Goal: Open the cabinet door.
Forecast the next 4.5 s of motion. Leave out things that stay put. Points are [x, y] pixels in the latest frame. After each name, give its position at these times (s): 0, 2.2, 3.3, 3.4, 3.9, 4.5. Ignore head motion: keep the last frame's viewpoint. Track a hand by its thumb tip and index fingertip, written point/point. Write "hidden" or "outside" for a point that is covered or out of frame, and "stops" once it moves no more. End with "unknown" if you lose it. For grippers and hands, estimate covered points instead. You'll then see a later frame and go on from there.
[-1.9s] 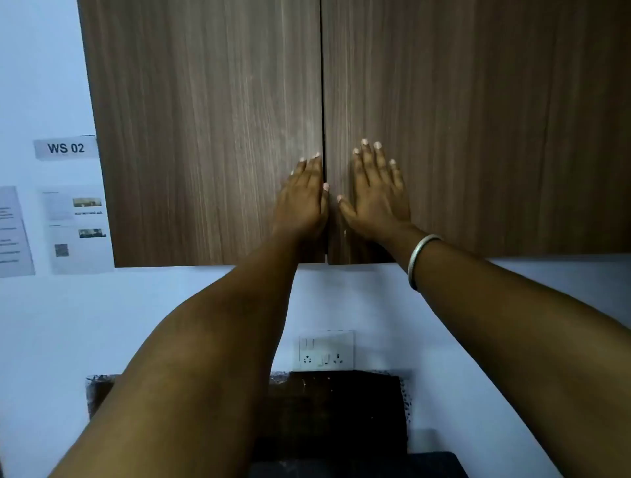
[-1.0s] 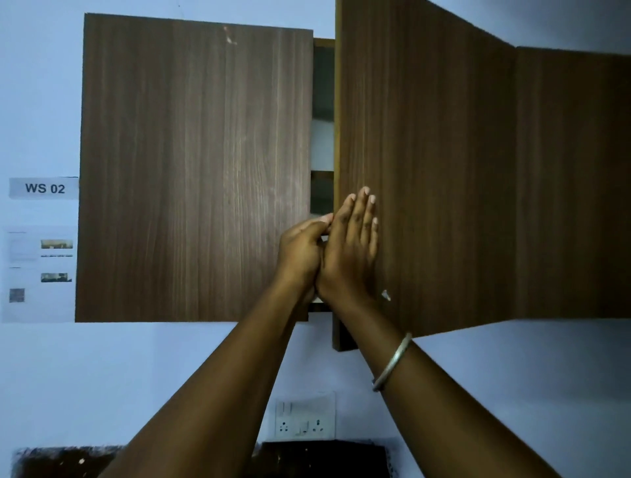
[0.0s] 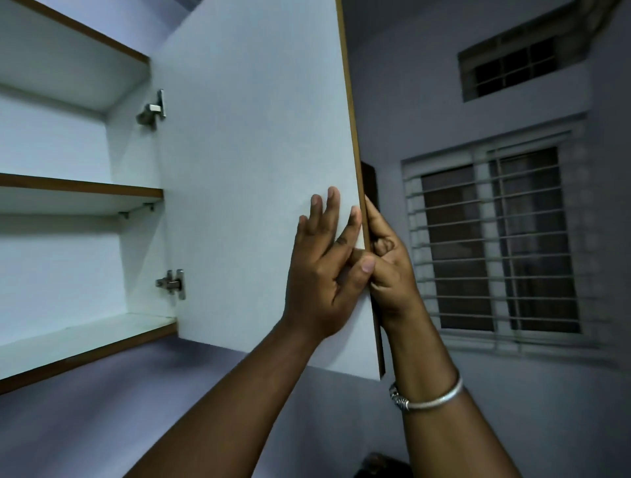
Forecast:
left hand: [366, 247]/[352, 206] outside unknown

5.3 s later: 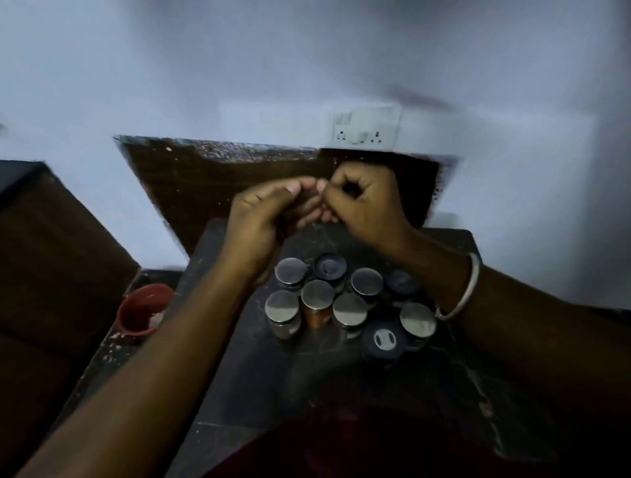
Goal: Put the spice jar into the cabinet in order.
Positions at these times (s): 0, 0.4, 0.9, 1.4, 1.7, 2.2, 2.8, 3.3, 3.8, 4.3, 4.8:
steel-lidded glass jar of cloves: [349, 317] [346, 321] [352, 303] [425, 174] [527, 64] [513, 103] [478, 113] [448, 112] outside outside outside
left hand: [298, 191]/[318, 189] [340, 315]/[348, 310] [332, 287]/[341, 268] [362, 100]/[372, 67] outside [387, 30]/outside [393, 39]/outside [378, 38]/outside outside outside outside
right hand: [323, 183]/[334, 203] [341, 326]/[342, 303] [343, 300]/[349, 274] [384, 95]/[393, 116] [508, 22]/outside [520, 25]/outside [510, 34]/outside [487, 35]/outside outside outside outside

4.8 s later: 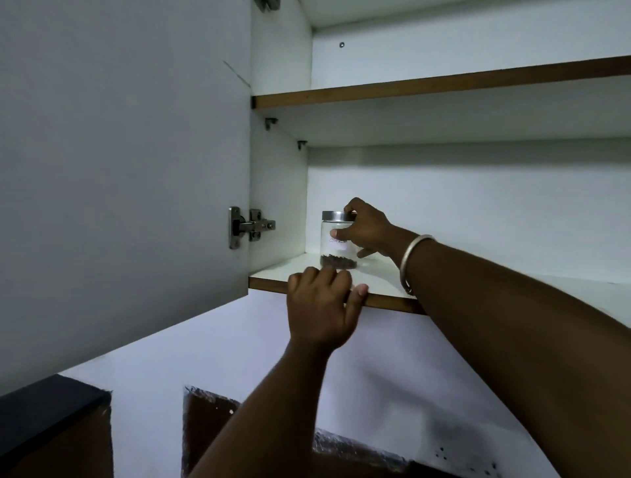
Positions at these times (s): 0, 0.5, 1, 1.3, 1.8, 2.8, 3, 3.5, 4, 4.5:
steel-lidded glass jar of cloves: [339, 239] [315, 234] stops
left hand: [355, 276]/[338, 291] [357, 278]/[340, 290] [355, 275]/[337, 288] [356, 278]/[340, 291] [463, 448]/[469, 447] outside outside outside outside unknown
right hand: [331, 233]/[345, 218] [305, 234]/[317, 219] [304, 225]/[334, 222] [346, 244]/[360, 264] outside/[463, 472] outside outside outside unknown

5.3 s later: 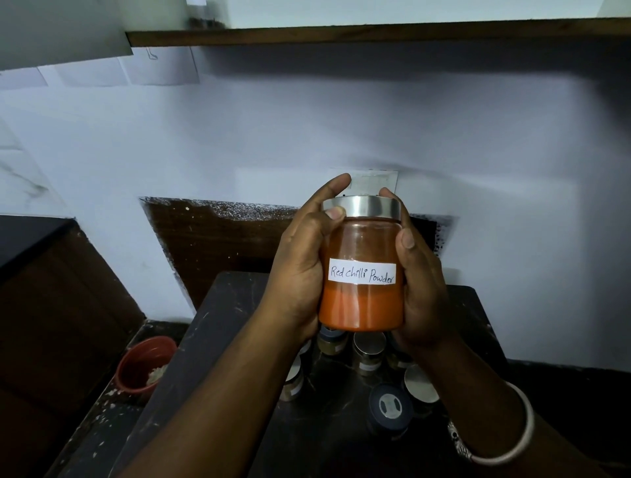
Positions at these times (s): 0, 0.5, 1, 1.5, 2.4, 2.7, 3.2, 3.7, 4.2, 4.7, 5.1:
steel-lidded jar of red chilli powder: [362, 264] [357, 250] outside outside outside stops
grey-lidded jar of black pepper: [390, 412] [390, 412] [390, 412] [390, 412] [390, 412] [390, 412] [390, 412] [382, 412] [383, 331] [404, 272] [402, 266]
left hand: [343, 213]/[352, 182] [338, 202]/[353, 172] outside outside/[242, 13] outside/[243, 2] outside/[240, 4] [346, 178]/[342, 189] [364, 409]/[365, 383] [366, 313]/[370, 286] [363, 249]/[387, 227] [360, 246]/[386, 232]
right hand: [393, 224]/[382, 192] [389, 214]/[378, 179] outside outside [256, 15]/[256, 12] [250, 7]/[277, 33] [323, 191]/[352, 204] [388, 441]/[371, 382] [368, 313]/[375, 281] [436, 223]/[406, 217] [431, 218]/[403, 212]

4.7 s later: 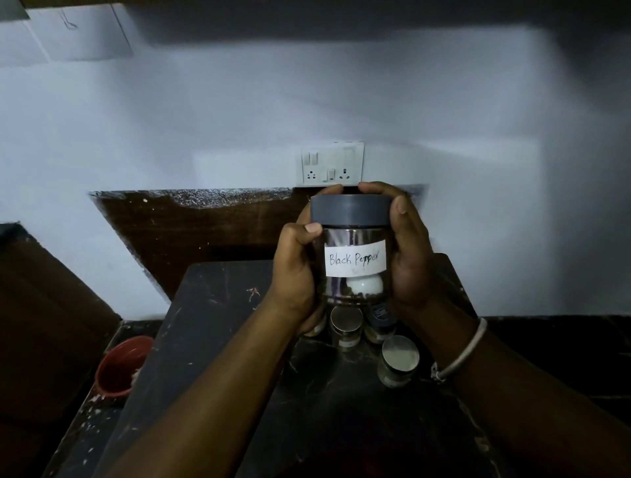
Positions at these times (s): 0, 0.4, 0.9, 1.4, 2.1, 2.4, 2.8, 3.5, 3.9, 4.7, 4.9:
grey-lidded jar of black pepper: [353, 250] [351, 243] [345, 240] [339, 237] [299, 64] outside outside outside outside hidden hidden
left hand: [319, 228]/[344, 201] [315, 225]/[344, 207] [315, 221]/[339, 208] [313, 218]/[335, 206] [289, 127]/[308, 96] outside outside outside outside [238, 101]/[230, 100] [261, 266]/[255, 251]
right hand: [392, 193]/[363, 189] [387, 187]/[360, 183] [382, 187]/[358, 182] [380, 183]/[354, 178] [313, 102]/[314, 73] outside outside outside outside [180, 104]/[215, 90] [222, 267]/[247, 248]

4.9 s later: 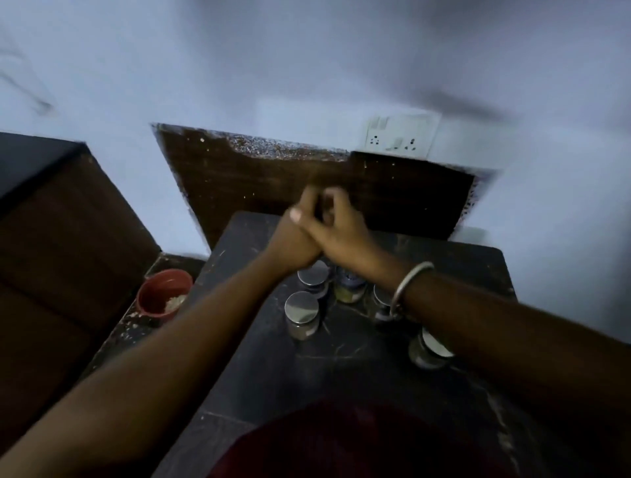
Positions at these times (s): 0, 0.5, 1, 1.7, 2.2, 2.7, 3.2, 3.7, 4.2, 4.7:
steel-lidded glass jar of cinnamon: [302, 315] [300, 314] [314, 276] [412, 209] [445, 209] [453, 209] [452, 207] [450, 204] outside outside
left hand: [329, 223]/[324, 206] [308, 328]/[288, 289] [318, 257]/[318, 237] [382, 161]/[396, 156] [403, 154]/[424, 155] [409, 155]/[443, 156] [410, 152]/[429, 136] [406, 155]/[429, 141] outside outside
right hand: [293, 216]/[316, 202] [314, 305]/[314, 308] [339, 241]/[331, 233] [456, 159]/[444, 128] [494, 148]/[476, 116] [494, 156]/[478, 116] [497, 152]/[480, 109] [496, 149]/[479, 109] outside outside

